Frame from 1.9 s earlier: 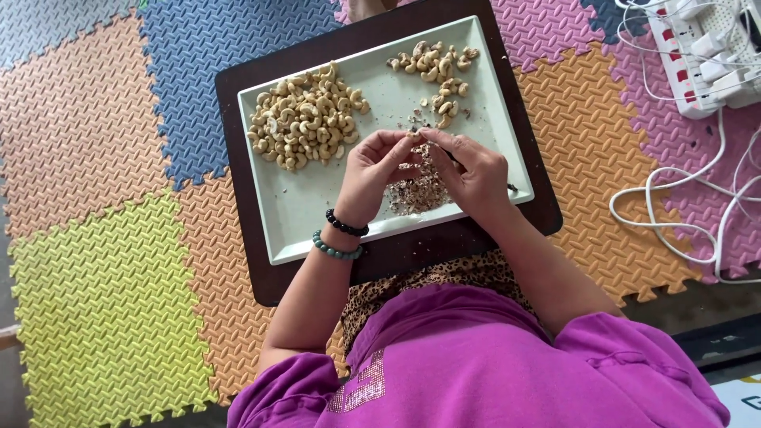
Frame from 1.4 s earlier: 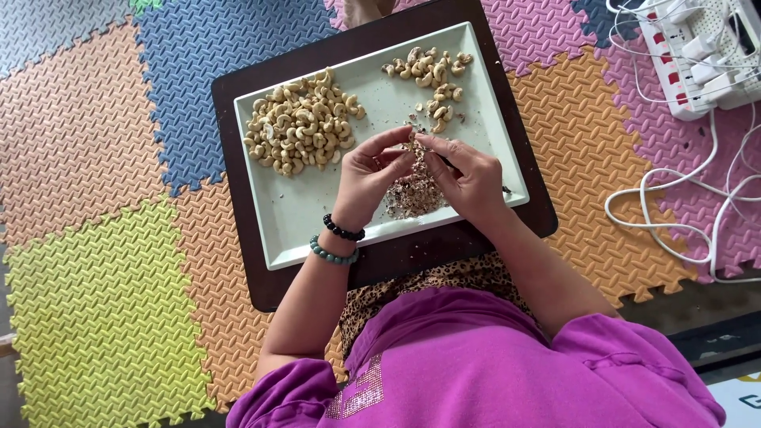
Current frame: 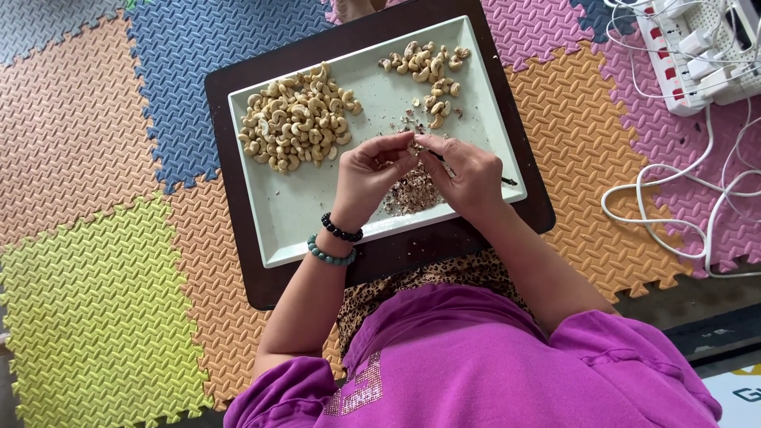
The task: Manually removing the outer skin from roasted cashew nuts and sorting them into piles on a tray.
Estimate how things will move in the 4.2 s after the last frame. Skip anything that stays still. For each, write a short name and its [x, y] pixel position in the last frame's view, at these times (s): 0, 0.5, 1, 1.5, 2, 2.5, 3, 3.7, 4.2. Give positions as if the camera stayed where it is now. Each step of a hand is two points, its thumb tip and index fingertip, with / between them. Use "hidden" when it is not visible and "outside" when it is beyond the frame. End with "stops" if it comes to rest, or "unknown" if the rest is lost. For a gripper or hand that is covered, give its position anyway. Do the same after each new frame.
small black-handled knife: [461, 164] [468, 166] [458, 171] [459, 171] [458, 170] [464, 163] [460, 160] [460, 162] [475, 155]
left hand: [418, 162]/[410, 136] [420, 160]/[411, 140] [402, 150]/[407, 144] [406, 153]/[405, 138] [407, 154]/[405, 139] [410, 152]/[407, 137] [410, 149]/[406, 135] [408, 148]/[406, 133] [365, 124]/[362, 112]
right hand: [419, 151]/[416, 138] [424, 152]/[416, 140] [421, 157]/[414, 145] [420, 157]/[415, 149] [418, 157]/[415, 144] [422, 151]/[418, 140] [425, 149]/[421, 127] [426, 149]/[421, 134] [451, 132]/[443, 119]

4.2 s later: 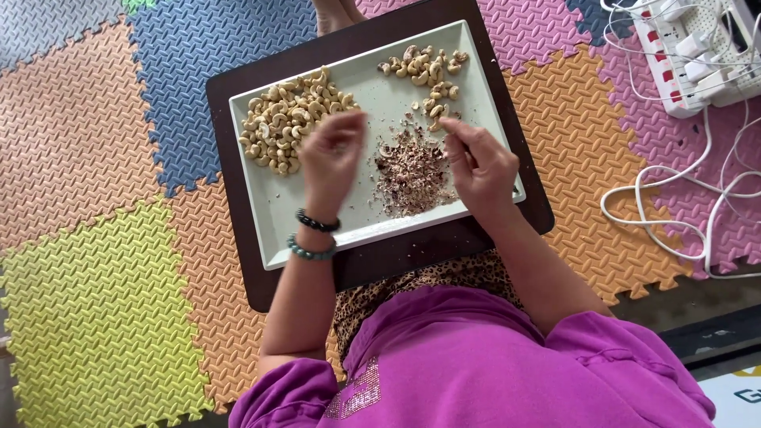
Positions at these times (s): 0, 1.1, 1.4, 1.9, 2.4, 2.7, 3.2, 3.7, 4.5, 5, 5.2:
small black-handled knife: [473, 157] [468, 159] [457, 170] [457, 174] [455, 173] [459, 171] [457, 169] [455, 168] [466, 167] [453, 167] [455, 168]
cashew nut: hidden [417, 128] [410, 147] [413, 154] [414, 153] [413, 150] [413, 149] [411, 144] [409, 153] [407, 145] [412, 147]
left hand: [364, 127]/[361, 115] [405, 134]/[413, 116] [405, 159]/[405, 135] [409, 163]/[409, 142] [409, 162]/[409, 143] [412, 162]/[410, 147] [413, 158]/[409, 143] [405, 155]/[406, 138] [400, 154]/[407, 146] [397, 148]/[402, 139] [405, 156]/[407, 142]
right hand: [449, 134]/[441, 121] [437, 143]/[436, 124] [416, 157]/[414, 139] [420, 160]/[416, 145] [418, 159]/[414, 144] [420, 159]/[416, 147] [419, 157]/[413, 138] [415, 153]/[412, 137] [420, 159]/[413, 149] [419, 156]/[413, 136] [418, 154]/[412, 137]

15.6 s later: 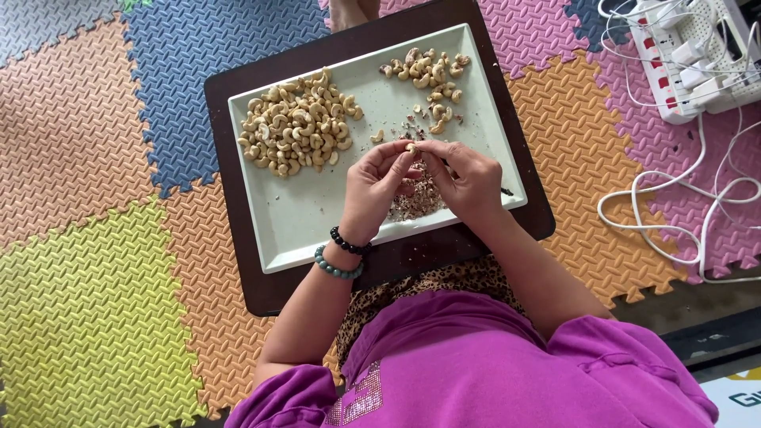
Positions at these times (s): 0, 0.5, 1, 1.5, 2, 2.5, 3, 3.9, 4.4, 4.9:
left hand: [407, 154]/[409, 143] [409, 157]/[408, 146] [413, 161]/[412, 145] [414, 163]/[412, 147] [412, 160]/[410, 145] [406, 156]/[407, 142] [407, 157]/[405, 144] [415, 159]/[409, 143] [420, 162]/[411, 137] [391, 145]/[392, 137]
right hand: [425, 155]/[420, 147] [424, 156]/[419, 148] [427, 155]/[421, 145] [426, 156]/[421, 148] [429, 157]/[422, 149] [425, 158]/[419, 146] [425, 160]/[419, 150] [427, 158]/[422, 149] [423, 158]/[417, 148] [443, 151]/[438, 140]

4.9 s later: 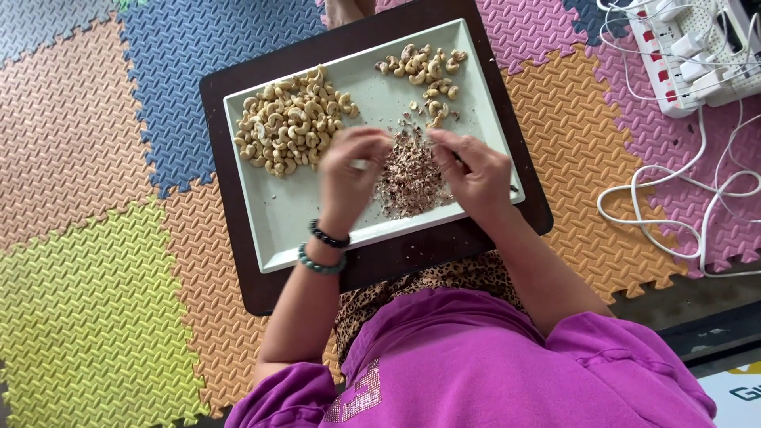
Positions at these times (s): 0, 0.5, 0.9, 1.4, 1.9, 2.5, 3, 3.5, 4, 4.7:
small black-handled knife: [467, 164] [485, 152] [476, 158] [468, 166] [458, 167] stops
cashew nut: [394, 135] [382, 123] [372, 114] stops
cashew nut: hidden hidden [421, 123] [416, 144] [408, 144] [411, 147] [407, 145] [407, 145] [411, 149] [405, 144]
left hand: [386, 142]/[387, 133] [413, 104]/[414, 92] [410, 125]/[413, 123] [412, 152]/[411, 138] [408, 154]/[403, 142] [408, 155]/[406, 143] [405, 151]/[403, 136] [405, 151]/[402, 136] [410, 156]/[408, 142] [398, 146]/[397, 143]
right hand: [438, 147]/[432, 136] [462, 132]/[455, 124] [444, 138]/[441, 126] [428, 152]/[419, 142] [419, 153]/[413, 144] [420, 151]/[415, 147] [418, 151]/[413, 140] [422, 152]/[417, 140] stops

